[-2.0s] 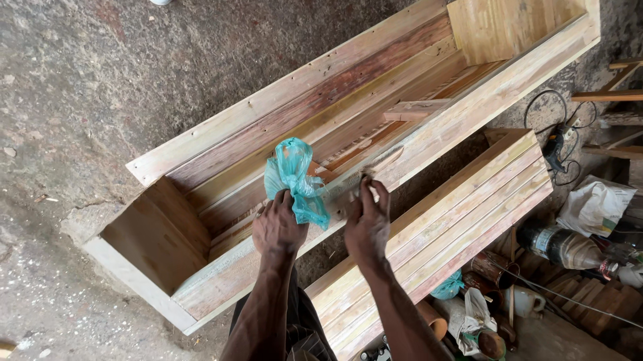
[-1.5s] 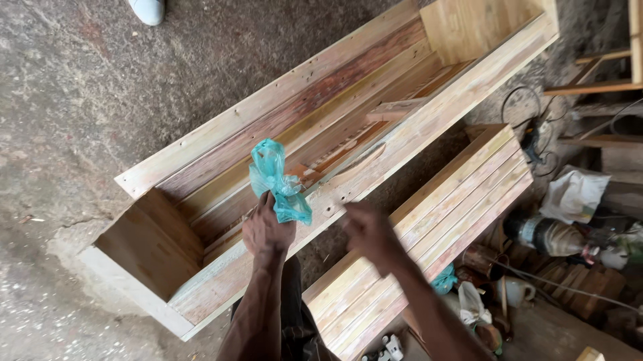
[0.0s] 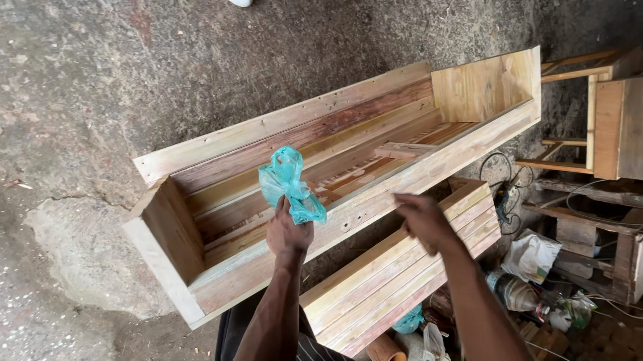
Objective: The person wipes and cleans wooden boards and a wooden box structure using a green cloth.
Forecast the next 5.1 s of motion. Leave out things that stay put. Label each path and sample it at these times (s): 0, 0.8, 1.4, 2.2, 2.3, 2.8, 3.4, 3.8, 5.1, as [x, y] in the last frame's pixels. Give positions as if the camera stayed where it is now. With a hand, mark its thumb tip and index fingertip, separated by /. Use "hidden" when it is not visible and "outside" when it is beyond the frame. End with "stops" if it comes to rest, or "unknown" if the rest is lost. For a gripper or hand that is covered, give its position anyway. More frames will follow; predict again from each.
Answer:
green plastic bag: [289, 186] [293, 187] [294, 190] [293, 189] [293, 189] [288, 196] [225, 237] stops
putty knife: [401, 202] [347, 228] [384, 192] [367, 214] [368, 213] [368, 229] [347, 233] [360, 243] [379, 235]
left hand: [305, 215]/[295, 197] [305, 216]/[297, 207] [305, 216]/[297, 208] [305, 216]/[298, 207] [305, 214]/[297, 205] [295, 217]/[292, 213] [227, 259]/[225, 254] [229, 255]/[226, 251] [231, 258]/[225, 258]
right hand: [399, 209]/[393, 200] [343, 226]/[338, 223] [384, 186]/[380, 187] [365, 212]/[359, 211] [374, 212]/[366, 212] [366, 227]/[362, 220] [342, 249]/[341, 233] [355, 255]/[351, 241] [378, 246]/[374, 230]

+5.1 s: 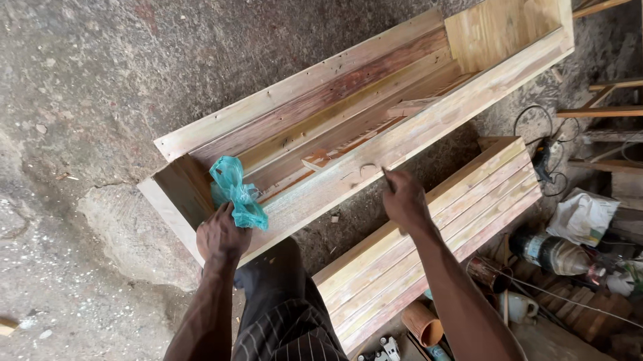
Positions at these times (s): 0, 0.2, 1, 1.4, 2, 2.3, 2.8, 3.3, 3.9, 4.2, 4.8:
green plastic bag: [236, 192] [237, 190] [243, 191] [238, 187] [236, 189] [238, 188] [236, 189] [231, 188] [231, 211] [240, 281] [224, 292]
putty knife: [388, 179] [368, 170] [356, 169] [378, 175] [391, 167] [338, 182] [352, 189] [308, 208] [320, 288] [272, 300] [249, 344]
left hand: [244, 214]/[239, 215] [244, 211]/[239, 213] [240, 212]/[238, 214] [241, 210]/[239, 210] [244, 210]/[237, 211] [243, 210]/[237, 210] [242, 209]/[237, 208] [236, 209]/[233, 208] [221, 241]/[230, 213] [215, 299]/[235, 278] [191, 262]/[192, 261]
right hand: [386, 190]/[382, 176] [363, 192]/[358, 179] [364, 189]/[352, 171] [387, 201]/[373, 179] [392, 182]/[386, 167] [344, 207]/[338, 192] [356, 212]/[346, 195] [313, 227]/[311, 210] [301, 302]/[309, 290] [257, 288]/[271, 281] [235, 345]/[242, 324]

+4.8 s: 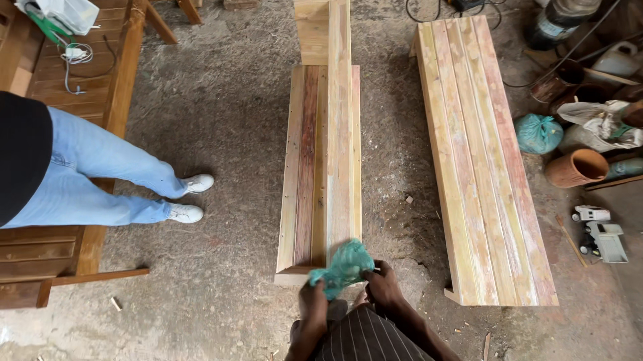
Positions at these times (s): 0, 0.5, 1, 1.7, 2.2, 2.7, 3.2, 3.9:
green plastic bag: [344, 268] [352, 273] [340, 274] [340, 277] [334, 278] [332, 281] [331, 254] [296, 237]
putty knife: [372, 268] [410, 253] [345, 275] [337, 279] [349, 276] [359, 268] [357, 242] [327, 171]
left hand: [322, 276]/[326, 279] [333, 266]/[316, 274] [324, 280]/[321, 288] [317, 271]/[319, 283] [305, 271]/[306, 278] [328, 298]/[308, 276] [315, 264]/[319, 251] [294, 244]/[289, 233]
right hand: [362, 272]/[362, 266] [395, 257]/[404, 253] [351, 270]/[358, 276] [338, 271]/[347, 279] [354, 279]/[351, 277] [348, 287]/[358, 279] [355, 238]/[350, 239] [332, 185]/[327, 168]

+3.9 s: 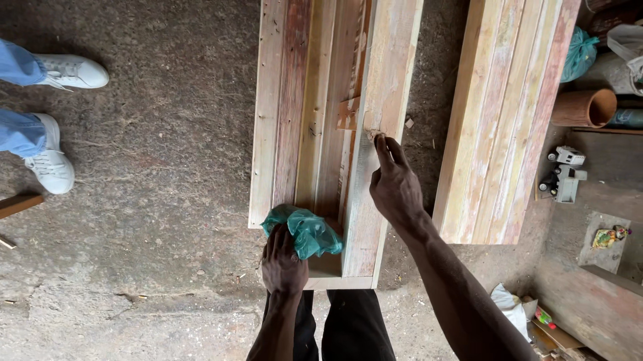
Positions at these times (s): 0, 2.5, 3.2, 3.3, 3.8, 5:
green plastic bag: [304, 231] [298, 244] [286, 229] [284, 233] [282, 235] [300, 240]
putty knife: [377, 139] [293, 122] [354, 145] [354, 157] [337, 249] [344, 201]
left hand: [301, 241]/[293, 223] [289, 266]/[292, 254] [290, 252]/[279, 235] [284, 256]/[279, 244] [283, 258]/[283, 248] [298, 252]/[297, 245]
right hand: [384, 169]/[378, 134] [288, 132]/[288, 117] [376, 170]/[354, 146] [369, 186]/[358, 159] [342, 281]/[340, 250] [349, 221]/[345, 204]

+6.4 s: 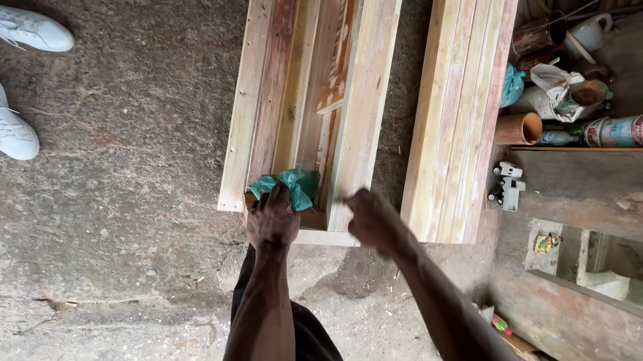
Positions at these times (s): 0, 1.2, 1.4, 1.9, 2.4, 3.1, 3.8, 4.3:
putty knife: [345, 202] [356, 86] [343, 111] [379, 79] [363, 139] [342, 164] [369, 178] [366, 195]
right hand: [349, 226]/[345, 213] [353, 99]/[356, 91] [346, 112]/[347, 113] [380, 85]/[376, 91] [365, 145]/[362, 146] [347, 162]/[340, 159] [373, 188]/[370, 174] [362, 211]/[359, 202]

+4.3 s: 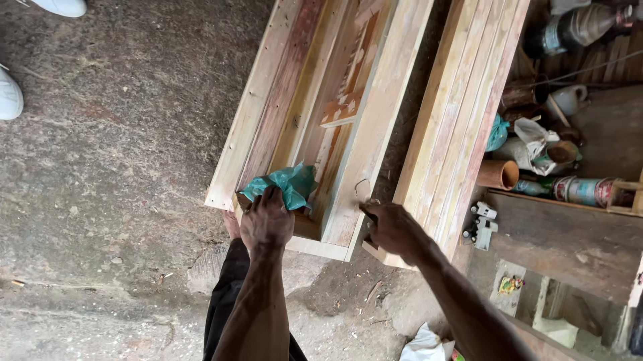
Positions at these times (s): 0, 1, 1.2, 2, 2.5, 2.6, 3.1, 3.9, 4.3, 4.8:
putty knife: [368, 212] [352, 184] [331, 204] [344, 243] [348, 234] [338, 246] [325, 261] [347, 249] [356, 241] [370, 221]
right hand: [362, 226]/[359, 217] [350, 196]/[345, 189] [333, 212]/[333, 209] [340, 263]/[335, 245] [349, 250]/[343, 239] [340, 262]/[335, 243] [325, 283]/[318, 263] [365, 271]/[348, 261] [382, 252]/[358, 241] [384, 233]/[369, 218]

